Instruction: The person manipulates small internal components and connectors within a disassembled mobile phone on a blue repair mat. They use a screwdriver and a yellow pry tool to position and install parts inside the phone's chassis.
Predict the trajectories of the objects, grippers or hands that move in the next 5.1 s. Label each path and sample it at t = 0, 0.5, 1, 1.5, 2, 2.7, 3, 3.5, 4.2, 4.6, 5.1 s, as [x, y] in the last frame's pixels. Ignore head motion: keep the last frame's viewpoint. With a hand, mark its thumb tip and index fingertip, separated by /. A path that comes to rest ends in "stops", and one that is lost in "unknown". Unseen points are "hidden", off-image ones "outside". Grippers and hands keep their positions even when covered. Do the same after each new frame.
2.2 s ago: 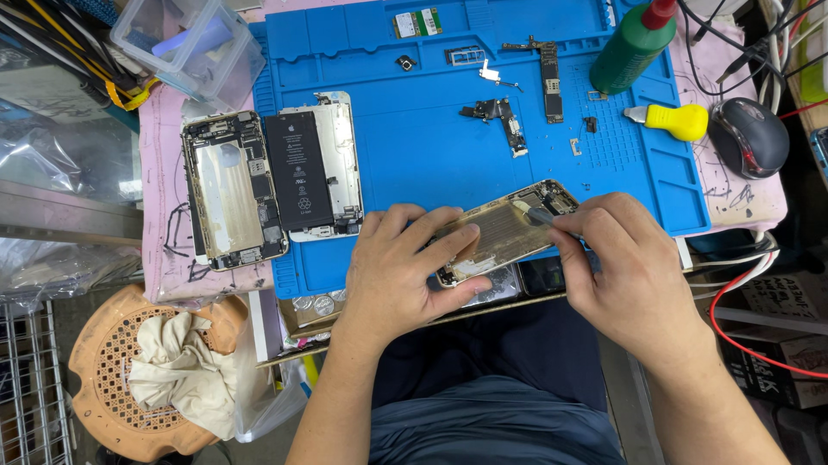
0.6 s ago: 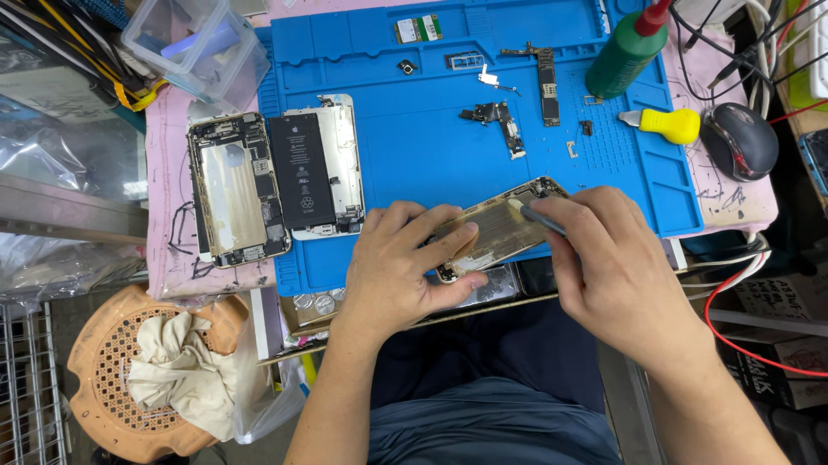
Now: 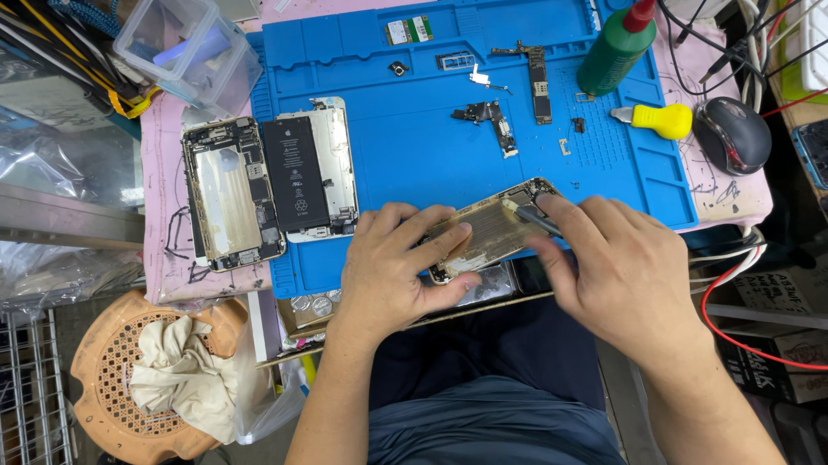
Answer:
precision screwdriver with red cap: [550, 226] [545, 227] [632, 203] [638, 221] [629, 225] [640, 210] [600, 217] [585, 229] [576, 224] [584, 228] [580, 231]
right hand: [539, 235]/[540, 204] [543, 240]/[536, 218] [628, 210]/[637, 190] [639, 231]/[633, 203] [612, 233]/[599, 174] [627, 235]/[645, 182] [604, 234]/[601, 202] [580, 228]/[585, 213] [571, 231]/[577, 216] [583, 220]/[587, 213] [569, 222]/[580, 223]

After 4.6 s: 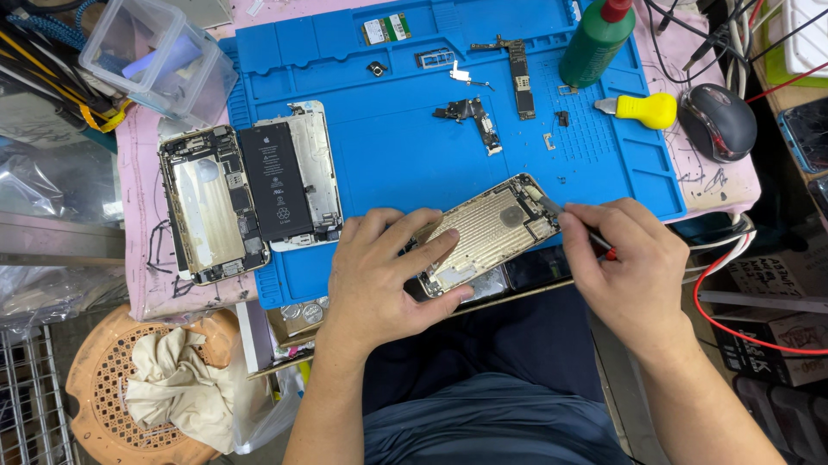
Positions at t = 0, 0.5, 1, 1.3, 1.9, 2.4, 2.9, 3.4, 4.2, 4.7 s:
precision screwdriver with red cap: [569, 223] [566, 227] [563, 221] [560, 211] [558, 213] [560, 214] [578, 206] [581, 211] [582, 210] [571, 221]
right hand: [567, 216]/[571, 209] [554, 219]/[565, 218] [546, 213]/[573, 225] [539, 207]/[570, 220] [545, 205]/[548, 182] [552, 203]/[557, 184] [603, 205]/[596, 191] [601, 211]/[594, 188] [603, 212]/[593, 186] [566, 225]/[571, 202]

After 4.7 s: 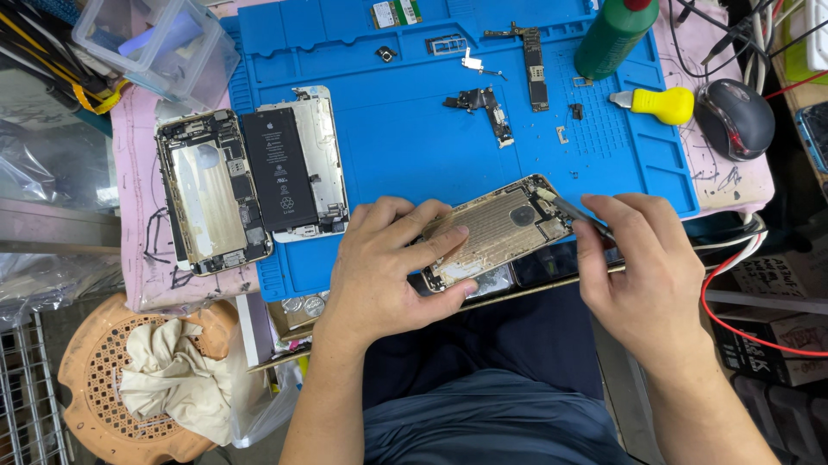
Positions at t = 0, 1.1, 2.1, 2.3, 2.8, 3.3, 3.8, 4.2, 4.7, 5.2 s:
gold phone back housing: [498, 231] [497, 232] [496, 233] [496, 230] [496, 232] [496, 231] [495, 233] [490, 232] [471, 226] [474, 227]
precision screwdriver with red cap: [587, 220] [585, 220] [584, 222] [578, 220] [584, 217] [585, 220] [583, 220] [664, 202] [634, 232] [630, 234]
left hand: [469, 291]/[461, 235] [469, 290]/[461, 235] [468, 291]/[460, 236] [469, 291]/[460, 236] [469, 290]/[459, 235] [470, 291]/[460, 236] [469, 291]/[461, 235] [457, 278]/[456, 236] [461, 277]/[448, 237] [468, 278]/[446, 230]
right hand: [581, 223]/[588, 200] [589, 222]/[591, 216] [583, 220]/[587, 214] [576, 227]/[571, 217] [582, 220]/[575, 181] [573, 226]/[575, 194] [577, 219]/[575, 199] [658, 212]/[670, 201] [636, 243]/[630, 211] [623, 252]/[598, 188]

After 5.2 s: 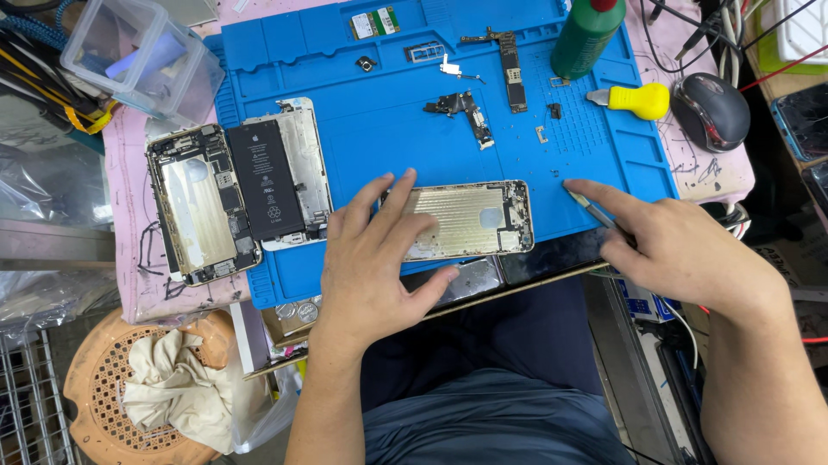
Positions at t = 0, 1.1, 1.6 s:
precision screwdriver with red cap: [608, 222] [615, 154] [613, 150]
right hand: [602, 239]/[574, 179] [611, 169]/[617, 134] [671, 185]/[679, 172]

